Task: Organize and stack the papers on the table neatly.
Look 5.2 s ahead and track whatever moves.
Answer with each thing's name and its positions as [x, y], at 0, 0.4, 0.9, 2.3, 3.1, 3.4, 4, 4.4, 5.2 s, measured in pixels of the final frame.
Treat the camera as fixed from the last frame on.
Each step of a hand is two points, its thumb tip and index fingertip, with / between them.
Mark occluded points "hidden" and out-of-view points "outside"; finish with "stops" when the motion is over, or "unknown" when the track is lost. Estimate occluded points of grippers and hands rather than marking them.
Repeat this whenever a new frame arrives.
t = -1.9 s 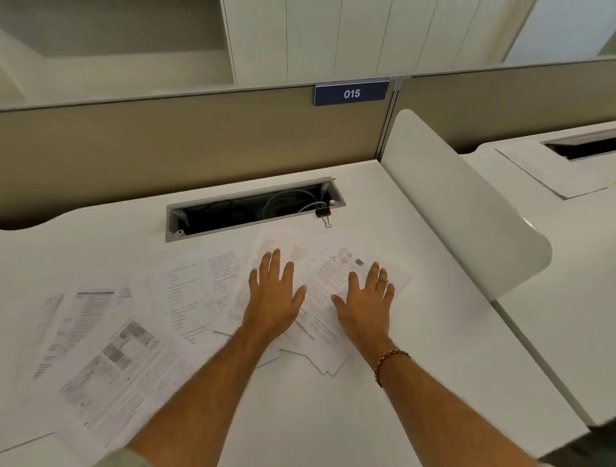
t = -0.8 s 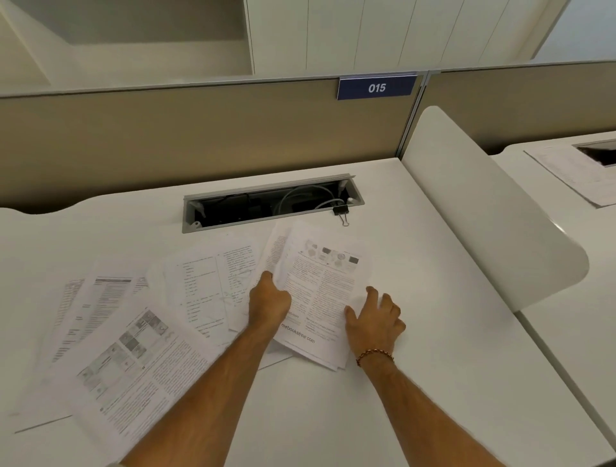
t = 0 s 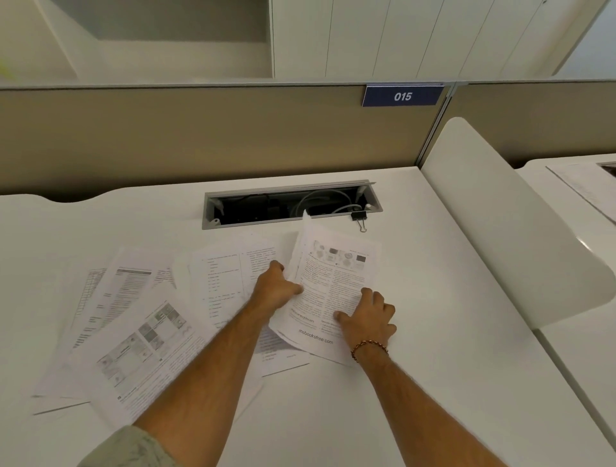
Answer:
stack of printed papers with round diagrams: [325, 292] [311, 284] [251, 306] [174, 372] [209, 297] [242, 292] [249, 304] [235, 302] [198, 291]
left hand: [304, 290]/[287, 271] [287, 305]/[286, 285] [229, 326]/[223, 303] [129, 376]/[104, 377] [165, 303]/[162, 288] [205, 295]/[199, 287] [207, 302]/[181, 296] [205, 293]/[192, 291] [153, 297]/[152, 271]
right hand: [336, 312]/[361, 294] [339, 284]/[375, 277] [295, 299]/[288, 292] [223, 330]/[225, 322] [244, 285]/[246, 276] [278, 280]/[277, 274] [280, 294]/[291, 280] [256, 288]/[275, 271] [229, 268]/[248, 266]

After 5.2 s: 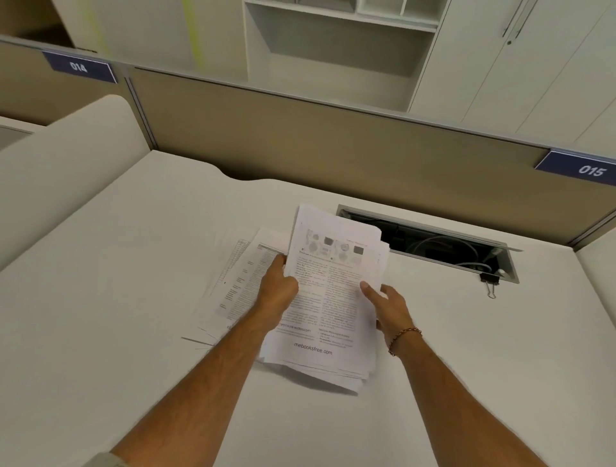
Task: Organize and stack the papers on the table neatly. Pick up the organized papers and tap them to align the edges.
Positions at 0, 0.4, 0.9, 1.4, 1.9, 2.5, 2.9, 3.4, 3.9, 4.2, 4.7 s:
stack of printed papers with round diagrams: [327, 294] [288, 289] [276, 293] [259, 292] [261, 299] [302, 290] [385, 262] [415, 288] [430, 296] stops
left hand: [295, 284]/[302, 262] [255, 276]/[255, 262] [239, 282]/[232, 276] [240, 266]/[218, 256] [238, 274]/[234, 270] [272, 272]/[274, 250] [350, 253]/[352, 241] [389, 275]/[384, 258] [422, 208]/[382, 221] [426, 205]/[373, 220] [385, 211]/[376, 220]
right hand: [361, 285]/[371, 288] [326, 288]/[326, 284] [318, 296]/[327, 289] [293, 280]/[315, 268] [291, 285]/[311, 272] [327, 272]/[351, 267] [423, 274]/[427, 266] [450, 285]/[460, 280] [503, 235]/[525, 247] [496, 236]/[529, 252] [518, 261]/[514, 268]

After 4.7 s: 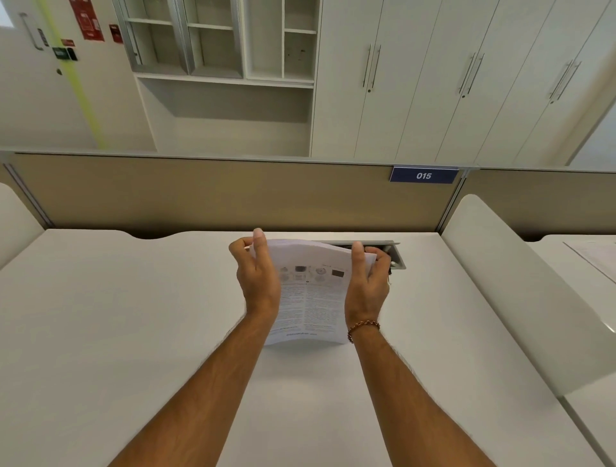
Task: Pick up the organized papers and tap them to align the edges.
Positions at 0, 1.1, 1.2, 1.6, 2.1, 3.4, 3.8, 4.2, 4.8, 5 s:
stack of printed papers with round diagrams: [310, 293] [311, 290] [308, 290] [323, 287] [311, 305] [305, 289] [301, 307] [293, 337] [289, 350] [288, 348]
left hand: [257, 234]/[257, 243] [275, 310]/[275, 301] [270, 311]/[272, 303] [282, 318]/[277, 305] [270, 318]/[268, 301] [268, 300]/[266, 291] [265, 302]/[263, 293] [265, 330]/[260, 328] [264, 330]/[258, 314] [299, 304]/[292, 287]
right hand: [358, 248]/[362, 253] [340, 309]/[336, 292] [339, 304]/[335, 290] [338, 256]/[324, 257] [313, 286]/[312, 278] [331, 302]/[333, 287] [336, 301]/[339, 287] [328, 325]/[333, 304] [329, 330]/[333, 313] [334, 310]/[335, 300]

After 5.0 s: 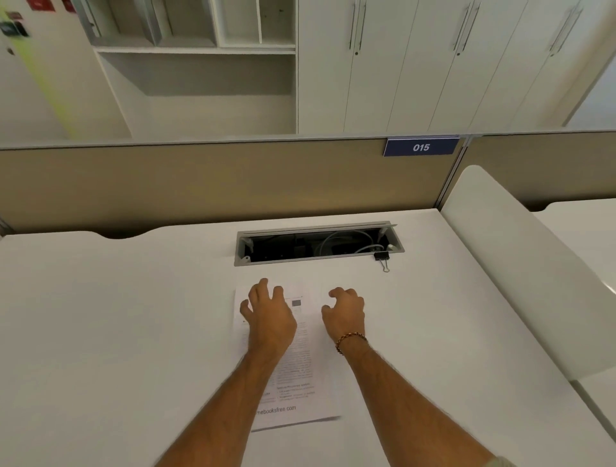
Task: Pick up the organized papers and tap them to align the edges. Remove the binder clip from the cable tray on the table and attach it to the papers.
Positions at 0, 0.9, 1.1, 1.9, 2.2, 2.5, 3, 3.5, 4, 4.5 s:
black binder clip: [381, 256] [382, 252] [379, 258] [310, 290] [296, 302] [296, 298] [286, 297] [286, 287] [280, 281] [278, 284]
left hand: [290, 304]/[281, 286] [344, 264]/[340, 248] [342, 266]/[338, 251] [308, 296]/[306, 297] [291, 303]/[295, 305] [287, 297]/[287, 299] [279, 287]/[278, 261] [296, 290]/[282, 261] [287, 277]/[285, 271] [274, 272]/[275, 270]
right hand: [329, 307]/[330, 295] [374, 266]/[374, 250] [373, 268]/[374, 259] [307, 281]/[305, 279] [295, 287]/[293, 285] [299, 280]/[295, 280] [298, 278]/[289, 280] [296, 274]/[290, 277] [287, 270]/[283, 276] [285, 272]/[280, 270]

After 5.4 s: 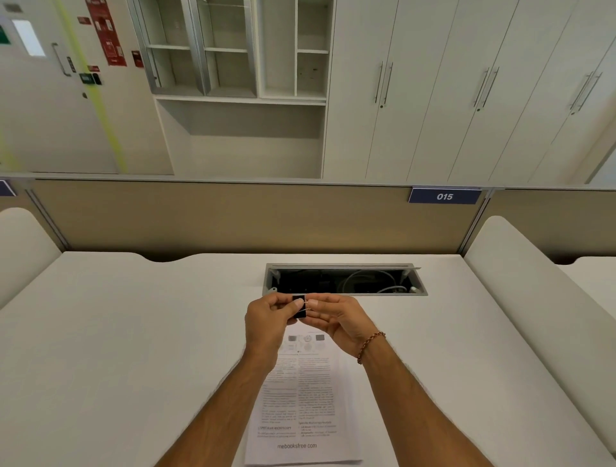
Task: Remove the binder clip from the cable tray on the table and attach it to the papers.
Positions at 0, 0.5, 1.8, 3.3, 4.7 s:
stack of printed papers with round diagrams: [301, 387] [301, 383] [300, 390] [303, 376] [287, 367]
black binder clip: [299, 307] [306, 322] [314, 344] [287, 297] [245, 296]
left hand: [298, 297]/[295, 294] [268, 336]/[273, 334] [269, 335]/[264, 334] [279, 313]/[282, 314] [245, 315]/[247, 310]
right hand: [309, 304]/[304, 299] [316, 324]/[313, 321] [319, 345]/[334, 336] [296, 282]/[292, 280] [321, 350]/[326, 335]

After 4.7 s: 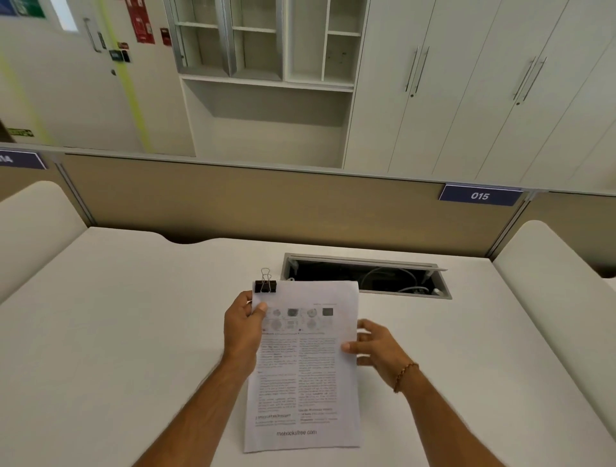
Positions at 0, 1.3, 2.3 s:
stack of printed papers with round diagrams: [303, 361] [240, 270] [246, 277]
black binder clip: [265, 286] [224, 211] [227, 234]
left hand: [264, 305]/[266, 300] [195, 291]/[206, 283] [213, 294]/[206, 283]
right hand: [339, 348]/[345, 333] [276, 288]/[274, 283] [278, 293]/[281, 291]

